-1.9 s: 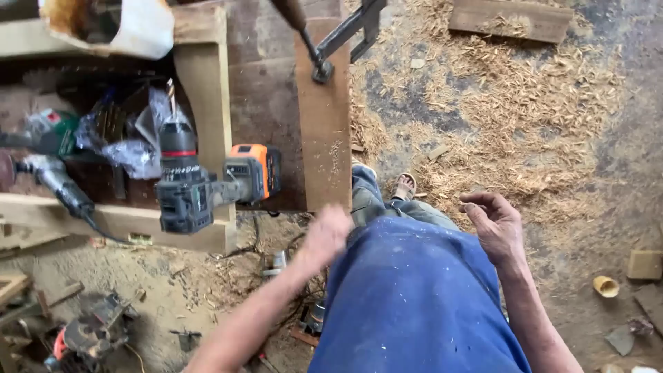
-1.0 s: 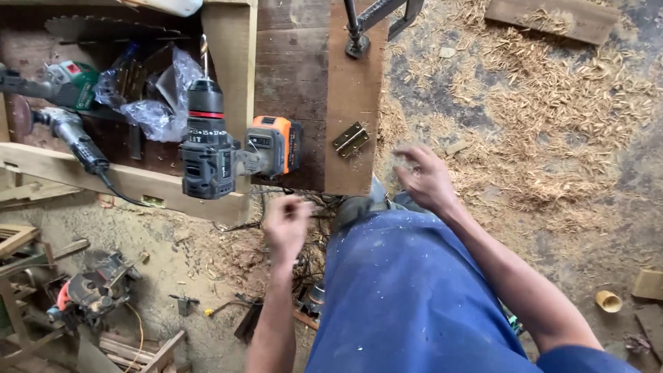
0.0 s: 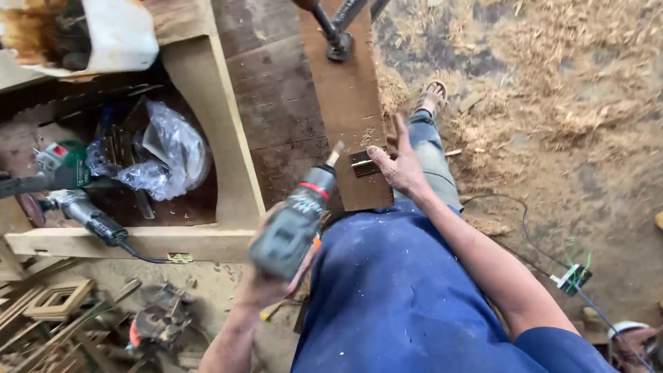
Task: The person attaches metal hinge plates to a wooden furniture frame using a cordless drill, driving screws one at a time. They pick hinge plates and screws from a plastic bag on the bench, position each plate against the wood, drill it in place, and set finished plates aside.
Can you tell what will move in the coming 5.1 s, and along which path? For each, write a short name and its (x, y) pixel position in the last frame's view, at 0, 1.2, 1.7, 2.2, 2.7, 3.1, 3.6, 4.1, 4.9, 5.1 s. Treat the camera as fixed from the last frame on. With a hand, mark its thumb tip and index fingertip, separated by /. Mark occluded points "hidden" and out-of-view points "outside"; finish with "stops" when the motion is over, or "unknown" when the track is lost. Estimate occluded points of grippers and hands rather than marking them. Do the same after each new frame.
grey and orange cordless drill: (293, 228) (335, 200) (339, 179) (337, 189) (337, 191) (333, 202) (339, 202) (341, 206) (333, 208) (340, 222)
left hand: (317, 249)/(294, 212) (312, 243)/(324, 191) (322, 219)/(319, 180) (332, 224)/(318, 196) (332, 227)/(318, 199) (323, 241)/(319, 205) (331, 235)/(323, 211) (337, 241)/(321, 206) (326, 243)/(315, 209) (335, 254)/(321, 217)
right hand: (371, 151)/(398, 112) (369, 139)/(383, 119) stops

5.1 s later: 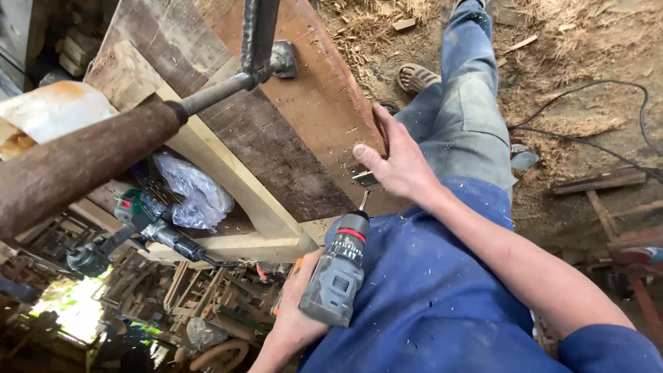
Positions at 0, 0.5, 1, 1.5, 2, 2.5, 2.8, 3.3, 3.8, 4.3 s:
grey and orange cordless drill: (335, 277) (342, 265) (345, 262) (344, 265) (343, 264) (327, 266) (324, 254) (321, 259) (323, 269) (318, 268)
left hand: (347, 292)/(329, 250) (350, 284)/(335, 240) (351, 283)/(336, 236) (355, 282)/(338, 237) (354, 283)/(334, 238) (342, 289)/(325, 239) (339, 273)/(328, 234) (333, 279)/(318, 231) (337, 286)/(311, 243) (331, 287)/(313, 240)
right hand: (358, 150)/(380, 106) (357, 150)/(376, 106) (355, 149)/(377, 103) (356, 148)/(376, 103) (357, 151)/(378, 104) (380, 179)/(385, 116) (374, 174)/(379, 132) (377, 169)/(386, 162) (378, 173)/(385, 167) (379, 173)/(385, 167)

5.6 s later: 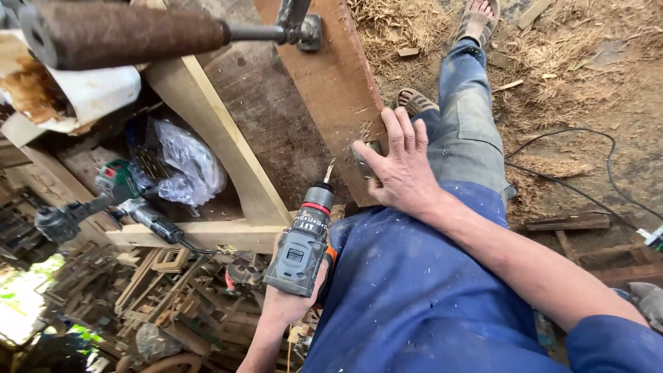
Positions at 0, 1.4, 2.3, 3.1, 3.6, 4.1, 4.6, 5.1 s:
grey and orange cordless drill: (299, 247) (320, 230) (319, 236) (306, 219) (308, 210) (314, 226) stops
left hand: (332, 264)/(315, 229) (327, 258)/(323, 216) (325, 256)/(311, 218) (315, 246)/(310, 210) (314, 241)/(310, 202) (316, 252)/(303, 204) (319, 248)/(304, 203) (319, 258)/(310, 212)
right hand: (371, 176)/(364, 143) (381, 154)/(399, 155) (375, 159)/(402, 161) (377, 149)/(399, 151) (377, 152)/(403, 152) (381, 155)/(407, 158) (381, 157)/(405, 160) (381, 161)/(407, 158)

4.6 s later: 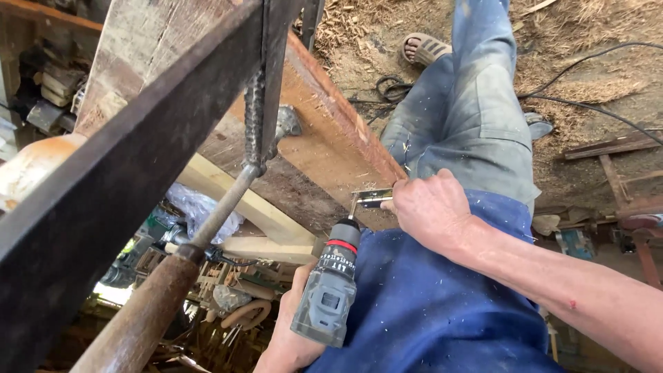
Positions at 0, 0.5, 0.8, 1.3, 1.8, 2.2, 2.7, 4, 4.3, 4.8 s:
grey and orange cordless drill: (326, 292) (325, 307) (258, 322) (254, 363) stops
brass hinge: (375, 198) (378, 204) (381, 202) (376, 321) outside outside (384, 342) hidden hidden hidden
brass hinge: hidden hidden hidden hidden hidden hidden hidden hidden (232, 263) (383, 340)
left hand: (339, 316)/(318, 266) (341, 319)/(324, 281) (283, 302)/(283, 282) (279, 311)/(268, 302) (319, 315)/(304, 311) outside (376, 343)/(378, 348) (252, 195)/(247, 185) (238, 264)/(238, 264) (394, 346)/(379, 345)
right hand: (388, 205)/(414, 205) (388, 210)/(416, 201) (393, 207)/(411, 199) (389, 334)/(393, 322) outside outside (379, 334)/(379, 327) (393, 272)/(396, 254) (392, 284)/(389, 269) (388, 344)/(384, 339)

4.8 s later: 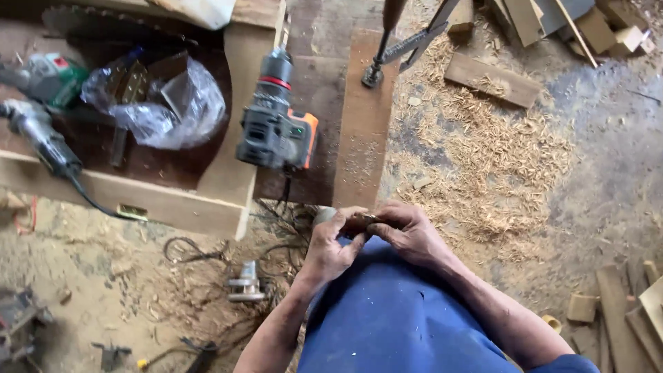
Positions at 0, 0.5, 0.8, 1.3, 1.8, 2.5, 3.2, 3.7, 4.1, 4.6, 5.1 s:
grey and orange cordless drill: (272, 124) (272, 124) (272, 124) (272, 124) (272, 124) (271, 133) (348, 185) (342, 196) (356, 176) (352, 180) (346, 188)
brass hinge: (366, 218) (369, 144) (352, 148) (368, 112) (362, 150) (354, 170) (364, 177) (359, 181) (355, 184) (360, 174) (364, 174)
left hand: (366, 235)/(366, 214) (359, 140)/(363, 148) (340, 144)/(343, 146) (357, 120)/(357, 122) (358, 155)/(363, 139) (292, 144)/(267, 122) (329, 236)/(322, 190) (332, 238)/(320, 203) (333, 219)/(331, 181) (337, 212)/(325, 187) (339, 213)/(318, 196)
right hand: (366, 226)/(364, 221) (429, 224)/(425, 214) (457, 229)/(455, 223) (467, 216)/(464, 208) (458, 217)/(454, 210) (357, 174)/(358, 161) (373, 174)/(396, 157) (370, 170)/(384, 159) (363, 173)/(372, 165) (369, 169)/(373, 162) (372, 171)/(377, 164)

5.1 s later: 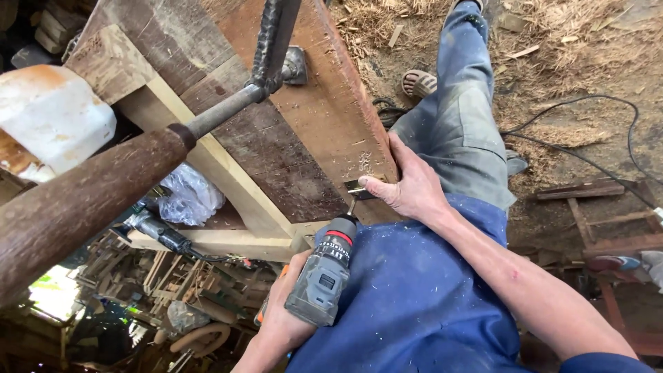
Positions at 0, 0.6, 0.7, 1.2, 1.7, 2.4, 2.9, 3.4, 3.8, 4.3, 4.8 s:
grey and orange cordless drill: (320, 278) (317, 278) (324, 283) (329, 275) (339, 276) (340, 279) (314, 279) (310, 272) (308, 272) stops
left hand: (333, 289)/(315, 254) (334, 288)/(318, 258) (336, 297)/(319, 261) (339, 291)/(321, 250) (348, 290)/(330, 251) (350, 296)/(330, 251) (327, 303)/(314, 262) (321, 296)/(309, 253) stops

